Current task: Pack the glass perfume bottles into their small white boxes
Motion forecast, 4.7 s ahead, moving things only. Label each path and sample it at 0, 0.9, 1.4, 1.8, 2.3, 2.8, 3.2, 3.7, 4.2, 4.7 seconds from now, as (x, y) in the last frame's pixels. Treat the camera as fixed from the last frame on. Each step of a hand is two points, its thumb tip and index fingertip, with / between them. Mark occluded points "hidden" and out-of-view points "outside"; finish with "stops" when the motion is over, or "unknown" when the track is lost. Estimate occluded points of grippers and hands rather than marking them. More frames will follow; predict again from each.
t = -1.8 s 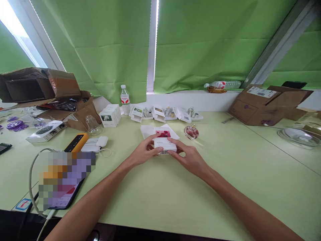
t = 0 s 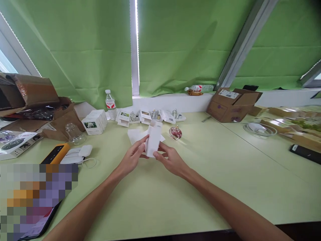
small white perfume box with pink flower picture: (153, 140) (151, 143) (150, 146) (148, 150) (117, 133) (116, 145) (118, 143) stops
white folding cardboard insert: (140, 135) (140, 135) (140, 135) (140, 135) (140, 135) (140, 135) (140, 135) (147, 145) (149, 155) (154, 148)
left hand: (146, 145)/(150, 136) (144, 145)/(144, 142) (147, 146)/(149, 142) (148, 149)/(148, 145) (114, 131)/(107, 126) (115, 138)/(110, 131) (138, 152)/(136, 142) (133, 144)/(132, 135) (132, 140)/(127, 130) (145, 148)/(145, 147)
right hand: (155, 153)/(150, 142) (157, 151)/(152, 143) (157, 150)/(154, 145) (158, 148)/(154, 145) (160, 148)/(156, 149) (159, 150)/(155, 148) (159, 150)/(155, 148) (160, 149)/(156, 148) (158, 151)/(156, 147) (161, 145)/(159, 146)

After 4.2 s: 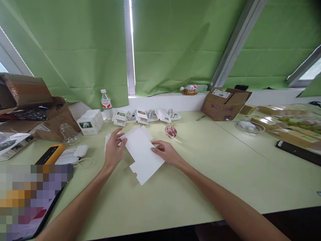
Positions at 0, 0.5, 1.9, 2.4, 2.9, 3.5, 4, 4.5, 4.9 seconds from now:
white folding cardboard insert: (143, 153) (147, 146) (144, 153) (147, 156) (147, 155) (145, 153) (146, 151) (147, 146) (146, 145)
left hand: (127, 139)/(123, 129) (140, 147)/(141, 145) (138, 150)/(140, 146) (137, 147)/(141, 144) (136, 144)/(140, 143) (137, 143)/(139, 142) (133, 139)/(136, 140) (139, 146)/(134, 133) (140, 149)/(133, 133)
right hand: (153, 149)/(152, 146) (156, 144)/(155, 145) (159, 138)/(153, 148) (153, 146)/(149, 146) (154, 145)/(150, 145) (156, 141)/(151, 145) (155, 144)/(152, 144) (158, 140)/(155, 142) (158, 140)/(155, 145)

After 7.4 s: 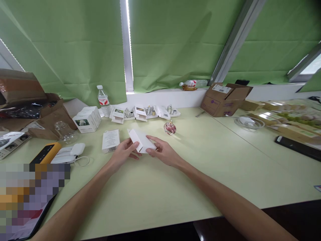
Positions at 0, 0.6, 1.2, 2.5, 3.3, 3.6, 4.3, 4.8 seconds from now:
right hand: (148, 150)/(147, 136) (148, 152)/(145, 138) (147, 153)/(144, 139) (144, 158)/(141, 148) (144, 162)/(143, 145) stops

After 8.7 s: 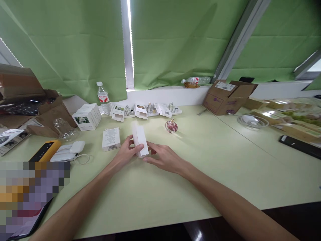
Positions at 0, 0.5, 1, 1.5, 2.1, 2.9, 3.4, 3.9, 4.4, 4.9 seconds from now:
small white perfume box with pink flower picture: (111, 139) (111, 139) (111, 139) (111, 139) (119, 139) (127, 140) (130, 142) (132, 148) (133, 151) (135, 155)
white folding cardboard insert: (140, 140) (142, 140) (144, 140) (145, 139) (145, 139) (146, 139) (145, 141) (146, 144) stops
left hand: (143, 144)/(138, 135) (144, 144)/(139, 136) (142, 143)/(140, 135) (123, 132)/(120, 128) unknown
right hand: (145, 161)/(143, 146) (146, 153)/(147, 152) (150, 145)/(148, 146) (152, 143)/(150, 145) (152, 143)/(151, 144) (152, 143)/(151, 145) (152, 144)/(151, 146) stops

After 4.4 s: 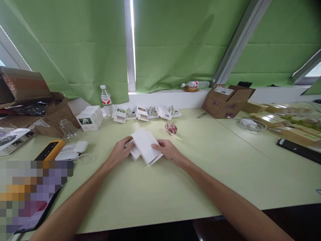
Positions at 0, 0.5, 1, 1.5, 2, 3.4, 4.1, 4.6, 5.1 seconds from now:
small white perfume box with pink flower picture: (134, 151) (136, 154) (135, 156) (136, 152) (140, 156) (148, 152) (150, 153) (151, 155) (152, 157)
white folding cardboard insert: (147, 146) (147, 147) (146, 148) (151, 138) (153, 135) (171, 123) (157, 142) (165, 135) (157, 141)
left hand: (135, 142)/(137, 139) (137, 146)/(137, 136) (137, 146)/(138, 137) (135, 147)/(136, 134) (139, 155)/(144, 140) (146, 154)/(143, 141) (146, 158)/(145, 152) (148, 158)/(145, 144) (146, 154)/(145, 148)
right hand: (152, 146)/(152, 147) (152, 146)/(152, 149) (151, 147)/(152, 149) (157, 139)/(156, 143) (158, 138)/(155, 138) (171, 131)/(167, 124) (159, 146)/(158, 141) (165, 140)/(165, 135) (161, 144)/(160, 140)

